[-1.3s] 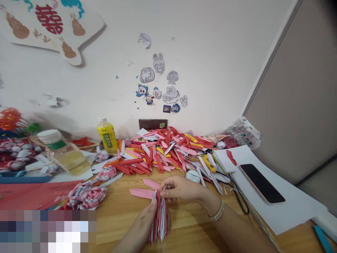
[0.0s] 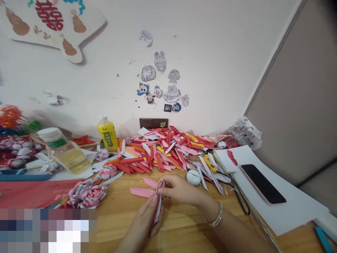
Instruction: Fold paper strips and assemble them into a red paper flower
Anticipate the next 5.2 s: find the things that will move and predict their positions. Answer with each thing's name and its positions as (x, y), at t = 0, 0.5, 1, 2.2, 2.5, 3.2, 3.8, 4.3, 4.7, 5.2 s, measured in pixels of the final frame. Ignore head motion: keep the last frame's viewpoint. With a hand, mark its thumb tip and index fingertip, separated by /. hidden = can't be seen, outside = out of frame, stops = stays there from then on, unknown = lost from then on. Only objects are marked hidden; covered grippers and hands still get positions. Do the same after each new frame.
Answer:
stack of folded red and white paper strips: (157, 207) (159, 197) (158, 196) (159, 195) (158, 208) (160, 198) (157, 193) (133, 192) (131, 191) (130, 190)
folded red paper strip: hidden hidden hidden hidden hidden hidden hidden hidden (140, 178) (140, 194)
left hand: (161, 194)/(162, 211) (157, 191)/(161, 205) (162, 193)/(164, 202) (162, 195)/(164, 201) (161, 198)/(167, 207) (162, 197)/(164, 208) (159, 195)/(159, 207) (144, 184)/(140, 202) (143, 183)/(140, 202) (143, 184)/(142, 192)
right hand: (155, 192)/(157, 191) (158, 183)/(162, 187) (157, 184)/(160, 185) (158, 184)/(161, 189) (156, 188)/(160, 192) (157, 195)/(158, 197) (155, 186)/(154, 189) (150, 173)/(148, 171) (149, 187)/(148, 189) (140, 203)/(141, 207)

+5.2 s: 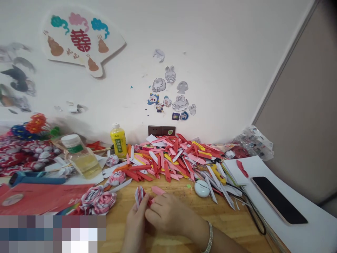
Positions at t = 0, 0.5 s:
left hand: (153, 192)/(151, 200) (153, 193)/(147, 210)
right hand: (150, 212)/(150, 216) (167, 188)/(165, 184)

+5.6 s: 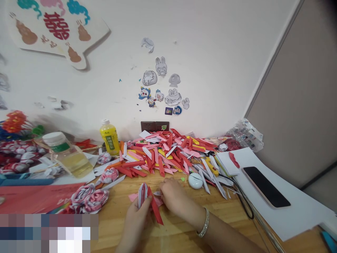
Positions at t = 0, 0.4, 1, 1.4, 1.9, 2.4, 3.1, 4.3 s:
folded red paper strip: hidden (155, 207) (155, 200) (155, 200) (153, 207) (153, 207) (156, 206) hidden
folded white paper strip: (162, 193) (167, 202) (166, 211) (165, 208) (156, 204) (156, 205) (159, 203) (156, 198)
right hand: (163, 192)/(161, 196) (160, 188)/(156, 189) (156, 194)/(154, 199) (156, 193)/(154, 198) (156, 193)/(148, 193) (155, 196)/(149, 185) (159, 191)/(155, 184) (157, 189)/(153, 181)

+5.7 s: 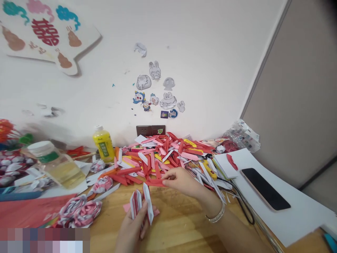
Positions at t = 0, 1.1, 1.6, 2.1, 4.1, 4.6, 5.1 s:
stack of folded red and white paper strips: (136, 204) (137, 205) (139, 206) (142, 207) (142, 207) (143, 209) (145, 209)
folded red paper strip: (156, 183) (152, 191) (157, 194) (153, 204) stops
folded white paper strip: hidden hidden hidden hidden (186, 160) (157, 212) (156, 212)
left hand: (149, 199)/(153, 210) (150, 200)/(146, 225) (151, 202)/(150, 219) (155, 204)/(152, 214) (157, 202)/(157, 210) (156, 205)/(154, 202) (157, 204)/(156, 210)
right hand: (164, 182)/(161, 184) (151, 195)/(156, 203) (159, 188)/(160, 197) (153, 196)/(155, 204) (193, 164)/(189, 161) (159, 199)/(155, 194) (154, 197)/(148, 183)

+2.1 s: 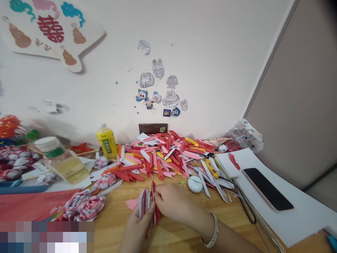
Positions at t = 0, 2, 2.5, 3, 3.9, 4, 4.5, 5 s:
folded white paper strip: hidden (188, 159) (159, 208) (158, 208) hidden hidden hidden hidden
left hand: (157, 201)/(154, 210) (159, 199)/(159, 207) (159, 201)/(156, 199) (160, 200)/(158, 206) (155, 201)/(162, 210) (155, 201)/(161, 209) (154, 201)/(158, 206) (153, 200)/(155, 199)
right hand: (156, 193)/(157, 200) (195, 162)/(191, 159) (161, 196)/(157, 191) (156, 194)/(150, 180) (150, 192)/(151, 180) (150, 192)/(150, 179) (149, 191)/(149, 180) (150, 190)/(147, 176)

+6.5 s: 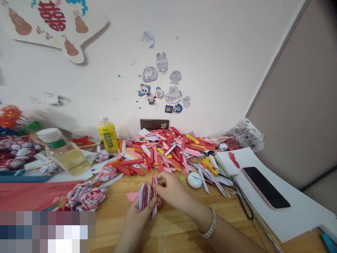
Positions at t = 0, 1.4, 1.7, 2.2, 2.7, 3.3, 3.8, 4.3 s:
stack of folded red and white paper strips: (147, 197) (149, 201) (149, 201) (151, 203) (152, 208) (154, 205) (156, 196) (156, 196)
left hand: (161, 196)/(157, 199) (152, 192)/(157, 193) (155, 192)/(158, 194) (157, 195)/(160, 206) (151, 195)/(163, 214) (159, 195)/(161, 206) (157, 194)/(160, 205) (162, 200)/(163, 193)
right hand: (153, 185)/(154, 186) (152, 187)/(154, 189) (150, 189)/(152, 191) (150, 193)/(150, 191) (153, 196)/(154, 196) (151, 194)/(153, 197) (154, 184)/(158, 187) (153, 186)/(158, 187)

